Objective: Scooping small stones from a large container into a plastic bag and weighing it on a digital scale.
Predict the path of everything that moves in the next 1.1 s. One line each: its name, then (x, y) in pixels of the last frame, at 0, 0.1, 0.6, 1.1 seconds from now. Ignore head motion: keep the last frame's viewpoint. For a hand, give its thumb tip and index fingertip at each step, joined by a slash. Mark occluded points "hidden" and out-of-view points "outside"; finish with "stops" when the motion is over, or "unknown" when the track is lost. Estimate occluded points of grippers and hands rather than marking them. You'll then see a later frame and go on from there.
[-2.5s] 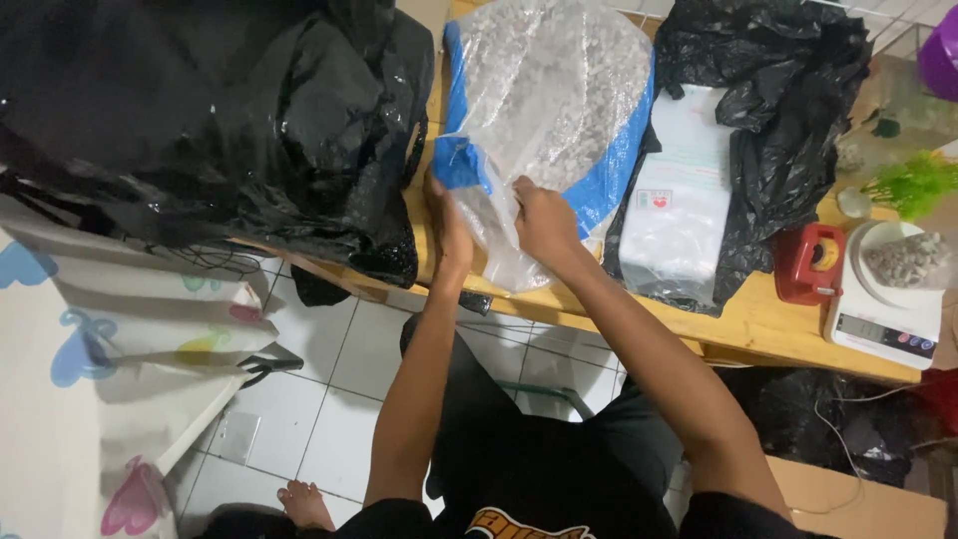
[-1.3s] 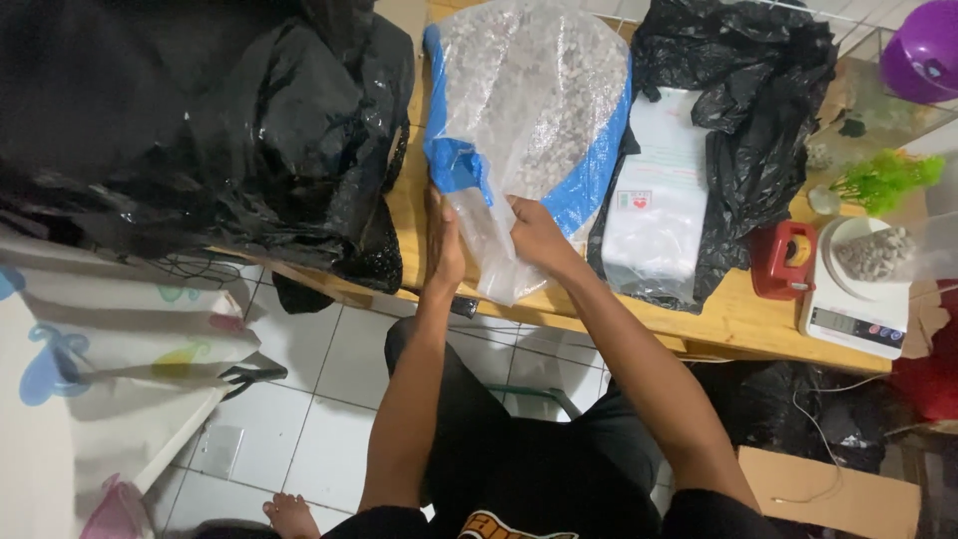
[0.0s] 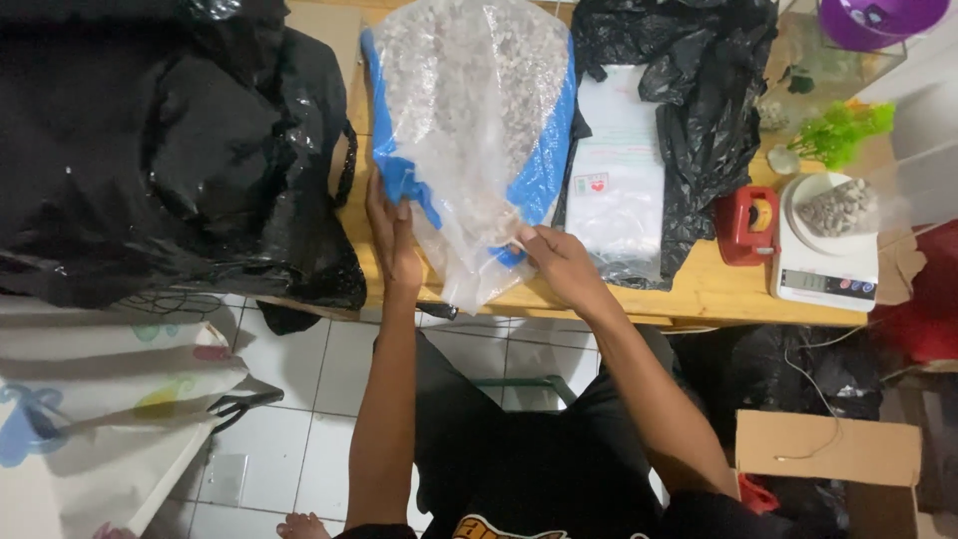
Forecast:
small beige scoop: (504, 238) (505, 244) (565, 280) (550, 279)
left hand: (402, 197)/(368, 168) (404, 197)/(368, 167) (420, 244)/(381, 210) (510, 259)/(499, 195)
right hand: (528, 229)/(516, 255) (540, 242)/(530, 267) (600, 283)/(599, 322) (585, 286)/(594, 321)

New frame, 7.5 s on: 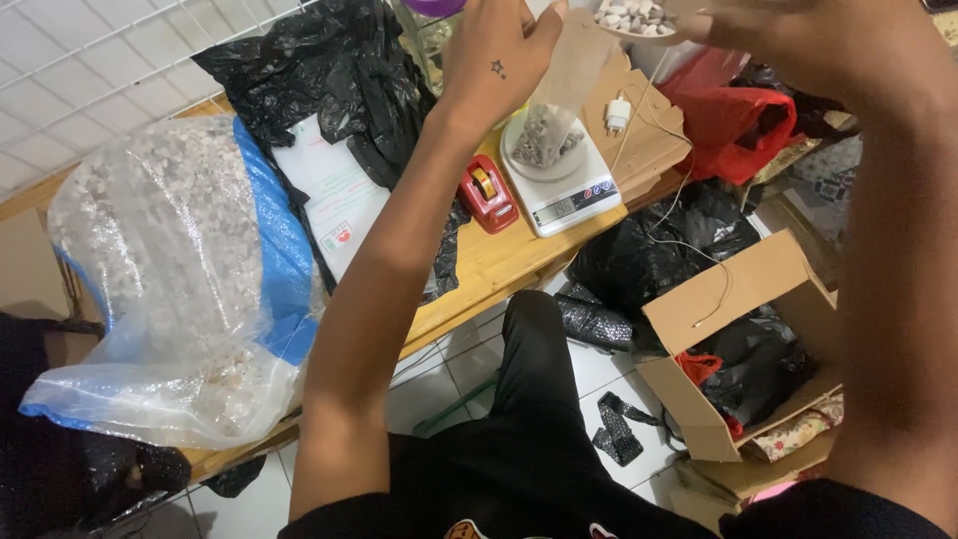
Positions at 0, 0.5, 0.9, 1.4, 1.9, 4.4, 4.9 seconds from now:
small beige scoop: hidden hidden hidden (469, 174) (260, 390) (206, 384) (206, 384)
clear plastic bag with a portion of stones: (555, 112) (557, 111) (555, 112) (536, 125) stops
left hand: (556, 8)/(506, 50) (555, 8)/(507, 48) (545, 7)/(499, 54) (328, 197)/(318, 171) (129, 414)/(96, 431) outside outside

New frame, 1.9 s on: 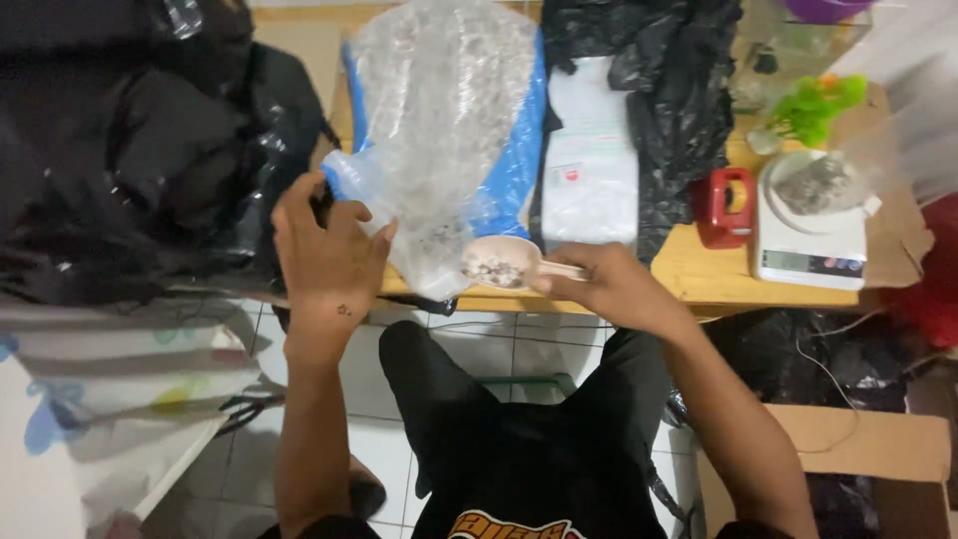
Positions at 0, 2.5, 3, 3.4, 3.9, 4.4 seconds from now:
small beige scoop: (506, 264) (442, 234) stops
left hand: (390, 222)/(363, 221) (515, 517)/outside (508, 495)/(535, 520) (556, 281)/(555, 252) (575, 262)/(574, 230) (559, 241)/(558, 238)
right hand: (538, 282)/(537, 270) (468, 250)/(468, 219) (505, 235)/(500, 210) (596, 218)/(600, 190) (610, 231)/(606, 207) (590, 262)/(586, 254)

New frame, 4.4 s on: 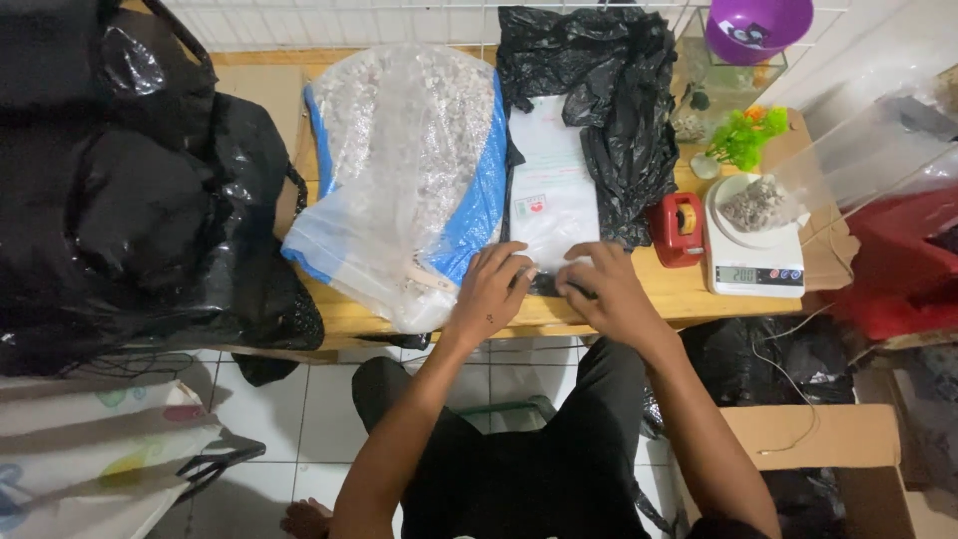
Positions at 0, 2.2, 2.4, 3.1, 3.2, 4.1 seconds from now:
right hand: (564, 291)/(560, 283) (583, 280)/(570, 266) (585, 278)/(573, 264) (584, 270)/(572, 238) (585, 271)/(574, 238) (580, 273)/(567, 247)

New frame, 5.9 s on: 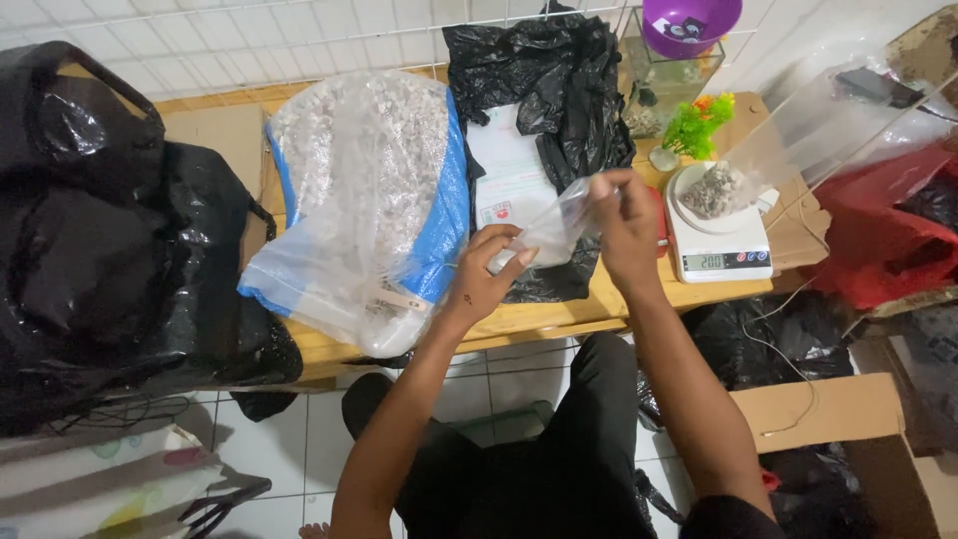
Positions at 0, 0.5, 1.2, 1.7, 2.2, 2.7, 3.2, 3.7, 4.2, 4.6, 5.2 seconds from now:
clear plastic bag with a portion of stones: (729, 178) (729, 178) (729, 178) (729, 178) (729, 178) (729, 178) (729, 178) (729, 178) (729, 178) (729, 178) (698, 152)
empty clear plastic bag: (551, 231) (574, 206) (544, 226) (514, 208) (520, 200) (514, 183) (523, 188) (540, 224) (539, 225) (529, 236) (524, 236)
left hand: (532, 255)/(526, 254) (506, 249)/(505, 236) (469, 221)/(468, 231) (491, 211)/(477, 229) (531, 229)/(497, 245) (516, 216)/(509, 228) (570, 266)/(564, 223) (485, 215)/(446, 173) (447, 202)/(440, 180) (450, 218)/(448, 193) (439, 226)/(451, 204)
right hand: (598, 183)/(590, 187) (658, 122)/(657, 121) (632, 168)/(634, 160) (582, 191)/(586, 177) (543, 226)/(545, 215) (576, 215)/(569, 223) (566, 240)/(560, 185) (594, 245)/(575, 222) (619, 239)/(605, 214) (785, 153)/(878, 138) (772, 66)/(756, 73)

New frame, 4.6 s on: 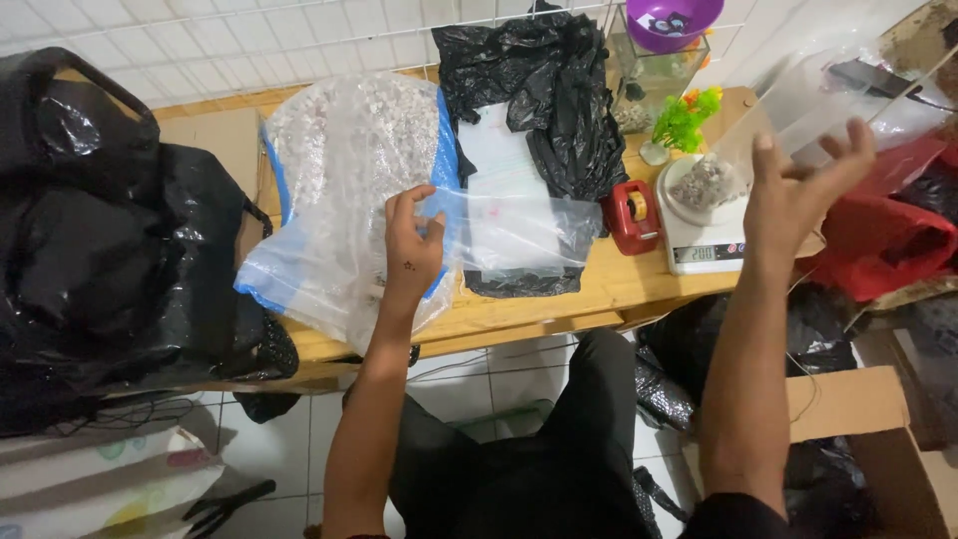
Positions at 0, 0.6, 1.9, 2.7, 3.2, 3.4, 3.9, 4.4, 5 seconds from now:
small beige scoop: (374, 293) (374, 293) (374, 293) hidden hidden hidden (379, 255) (383, 245) (387, 235)
clear plastic bag with a portion of stones: (718, 172) (679, 143) (621, 139) stops
empty clear plastic bag: (516, 231) (511, 231) (456, 218) (404, 132) (354, 175) (346, 172) (345, 166) (350, 172) (367, 160)
left hand: (438, 215)/(436, 190) (428, 223)/(439, 201) (520, 223)/(540, 201) (372, 192)/(390, 184) (349, 283)/(345, 211) (320, 250)/(320, 195) (299, 233)/(323, 173) (299, 223)/(325, 165) (324, 223)/(348, 168)
right hand: (765, 142)/(854, 124) (747, 56)/(732, 63) (552, 201)/(567, 168) (434, 212)/(412, 214) (393, 310)/(376, 292) (392, 301)/(384, 283) (419, 258)/(420, 253) (391, 287)/(378, 267) (418, 237)/(413, 253)

